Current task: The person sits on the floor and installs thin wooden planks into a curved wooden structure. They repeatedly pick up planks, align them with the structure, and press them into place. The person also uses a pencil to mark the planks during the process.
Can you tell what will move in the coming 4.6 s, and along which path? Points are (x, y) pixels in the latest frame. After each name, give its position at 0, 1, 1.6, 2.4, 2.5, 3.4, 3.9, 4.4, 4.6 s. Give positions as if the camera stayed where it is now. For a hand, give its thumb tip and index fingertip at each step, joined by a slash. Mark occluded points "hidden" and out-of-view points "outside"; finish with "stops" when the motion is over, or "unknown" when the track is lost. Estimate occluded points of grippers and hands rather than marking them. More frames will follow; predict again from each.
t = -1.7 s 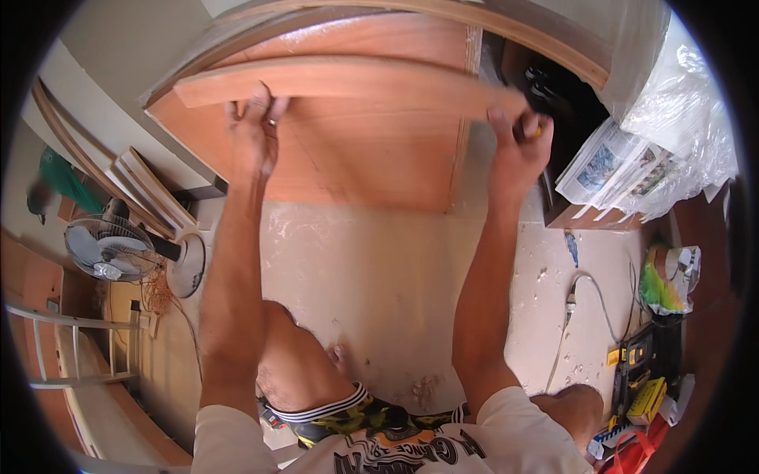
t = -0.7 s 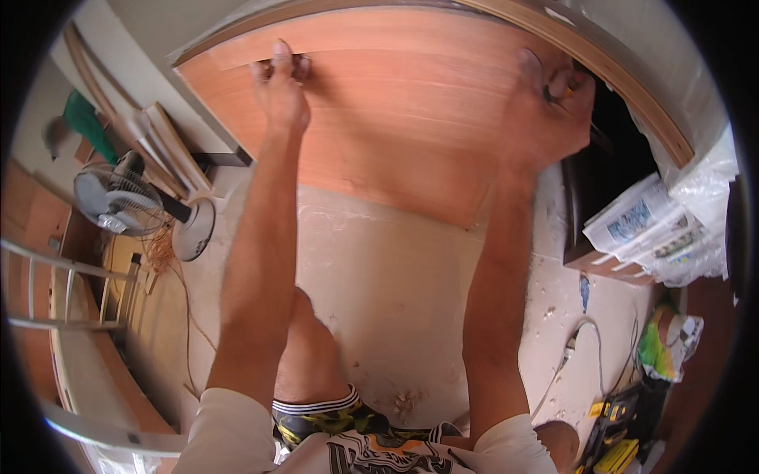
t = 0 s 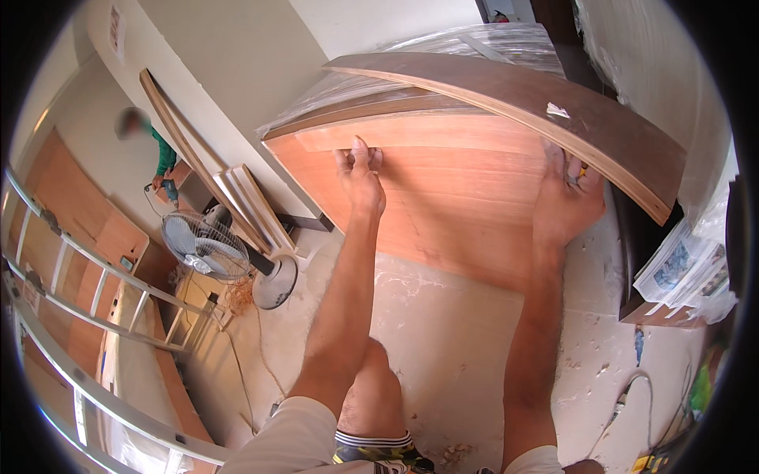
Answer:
narrow plywood plank: (433, 130) (432, 134) (488, 229) (515, 213) stops
yellow pencil: (582, 172) (583, 172) (531, 314) (531, 301) stops
left hand: (357, 142)/(346, 135) (356, 145)/(342, 139) (498, 234)/(486, 211) (547, 220)/(530, 179) (547, 220)/(530, 176) (544, 222)/(528, 172) stops
right hand: (556, 141)/(568, 135) (553, 145)/(569, 147) (523, 304)/(520, 301) (524, 289)/(523, 284) stops

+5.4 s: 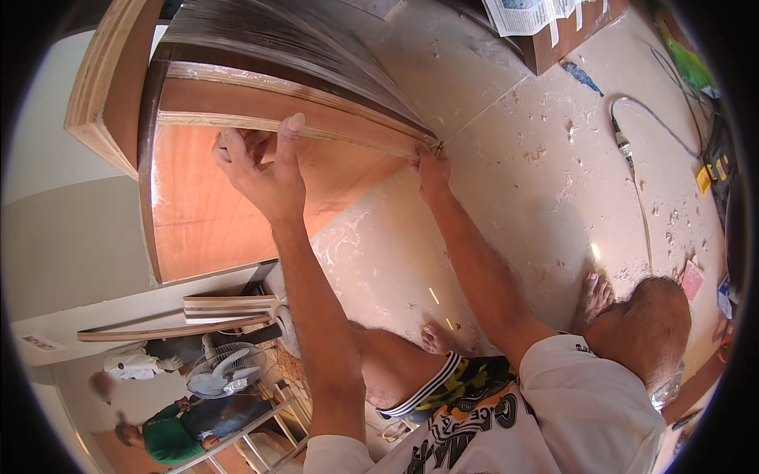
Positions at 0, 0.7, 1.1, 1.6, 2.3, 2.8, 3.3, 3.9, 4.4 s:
narrow plywood plank: (308, 120) (311, 118) (307, 113) (307, 113) (309, 116) (308, 119) (295, 85) (301, 96) (303, 82)
yellow pencil: (440, 148) (442, 146) hidden hidden hidden hidden (391, 136) (395, 128) (394, 124)
left hand: (301, 118)/(237, 104) (302, 116)/(259, 112) (303, 118)/(242, 105) (305, 117)/(264, 115) (301, 120)/(252, 109) (303, 119)/(255, 109) (313, 117)/(236, 105) (318, 140)/(223, 117) (333, 124)/(247, 96)
right hand: (418, 144)/(422, 143) (422, 142)/(427, 144) (373, 157)/(390, 148) (381, 148)/(384, 137) (371, 152)/(394, 142) (368, 161)/(382, 160) (361, 133)/(373, 127) (365, 127)/(390, 126) (370, 127)/(390, 126)

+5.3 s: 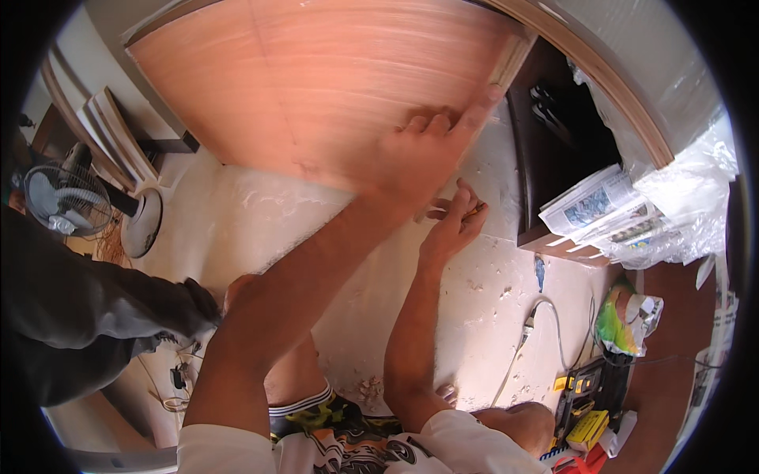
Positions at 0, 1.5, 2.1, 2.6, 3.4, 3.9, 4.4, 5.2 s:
narrow plywood plank: (474, 121) (479, 118) (489, 100) (473, 131) (460, 135) (458, 126) (474, 126) (467, 126)
yellow pencil: (474, 211) (420, 243) hidden hidden hidden hidden hidden hidden
left hand: (449, 156)/(487, 93) (449, 136)/(495, 97) (454, 150)/(493, 97) (451, 152)/(493, 95) (438, 162)/(478, 93) (442, 158)/(482, 90) (451, 148)/(493, 96) (450, 157)/(493, 97)
right hand: (465, 194)/(461, 195) (417, 242)/(415, 243) (399, 226)/(390, 221) (404, 216)/(402, 208) (410, 193)/(406, 189) (407, 196)/(406, 191) (410, 204)/(408, 200) (419, 193)/(409, 191)

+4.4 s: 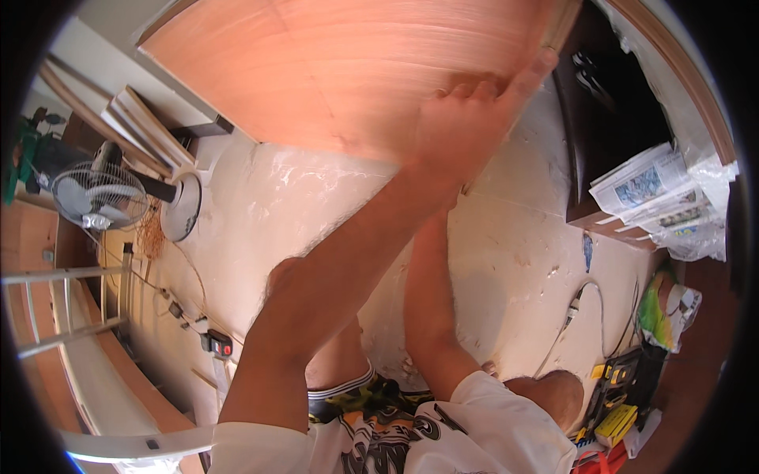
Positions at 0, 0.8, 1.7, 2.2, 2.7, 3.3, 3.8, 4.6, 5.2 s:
narrow plywood plank: (519, 92) (512, 93) (516, 79) (523, 88) (529, 110) (544, 116) (539, 119) (539, 135) (537, 136)
yellow pencil: hidden hidden (533, 169) (563, 108) (586, 114) (550, 43) (580, 15) (534, 101) hidden
left hand: (498, 117)/(541, 60) (498, 126)/(540, 61) (498, 107)/(519, 52) (496, 115)/(510, 61) (522, 126)/(545, 153) (535, 138)/(548, 159) (526, 133)/(546, 160) (545, 154)/(548, 170) (542, 153)/(552, 168)
right hand: (457, 175)/(454, 171) (465, 164)/(455, 162) (520, 159)/(510, 166) (515, 107)/(545, 130) (536, 104)/(565, 127) (550, 57)/(566, 50) (546, 1)/(575, 13) (526, 97)/(542, 98) (523, 115)/(527, 115)

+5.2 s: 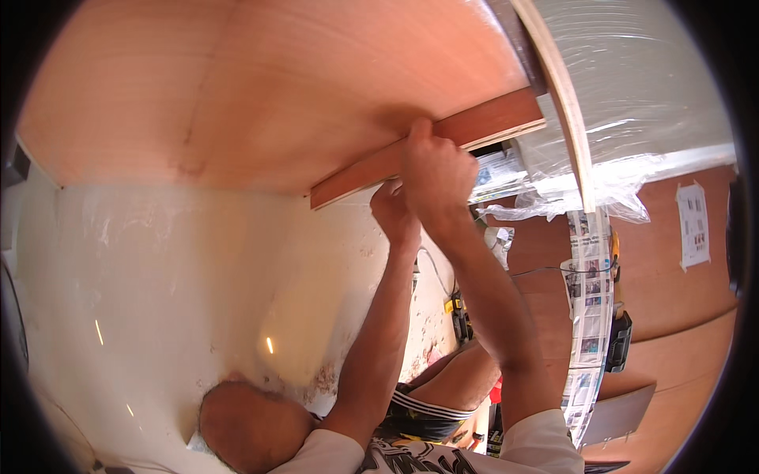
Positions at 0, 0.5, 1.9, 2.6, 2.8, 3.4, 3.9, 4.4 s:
narrow plywood plank: (406, 154) (414, 142) (332, 182) (247, 138) (216, 172) (253, 186) (264, 217) (314, 286)
yellow pencil: hidden hidden (482, 192) hidden hidden hidden (420, 201) (394, 329)
left hand: (416, 172)/(415, 179) (411, 159)/(409, 168) (297, 178)/(298, 184) (231, 163)/(239, 138) (209, 178)/(214, 160) (230, 184)/(248, 163) (164, 212)/(178, 189) (298, 179)/(313, 171)
right hand: (420, 147)/(425, 148) (518, 88)/(523, 87) (469, 177)/(466, 189) (368, 172)/(363, 168) (336, 177)/(339, 172) (338, 214)/(347, 202) (375, 238)/(407, 214) (370, 353)/(420, 289)

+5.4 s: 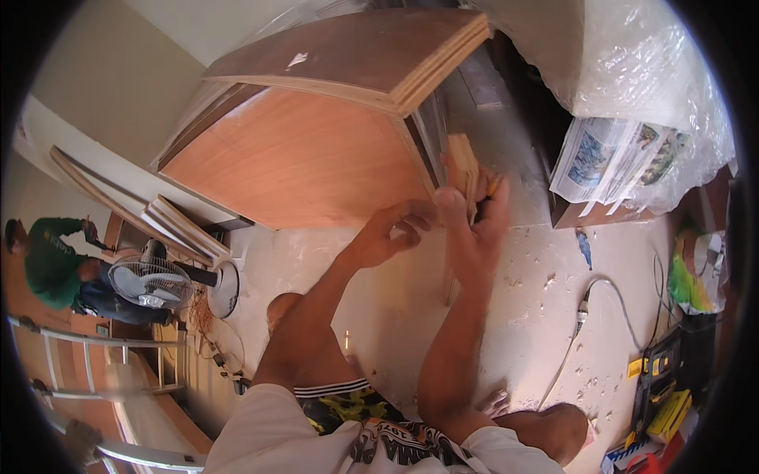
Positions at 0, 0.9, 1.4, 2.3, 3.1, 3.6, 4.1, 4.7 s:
narrow plywood plank: (460, 201) (380, 169) (353, 155) (354, 160) (361, 165) stops
yellow pencil: (493, 186) (449, 205) (440, 220) (429, 237) stops
left hand: (423, 240)/(430, 216) (385, 186)/(378, 179) (377, 149)/(358, 140) (369, 147)/(347, 124) (354, 144)/(340, 120) (361, 145)/(347, 123) stops
right hand: (442, 190)/(465, 185) (422, 195)/(443, 192) (417, 213)/(416, 212) (413, 218)/(413, 216) (416, 215)/(416, 215) stops

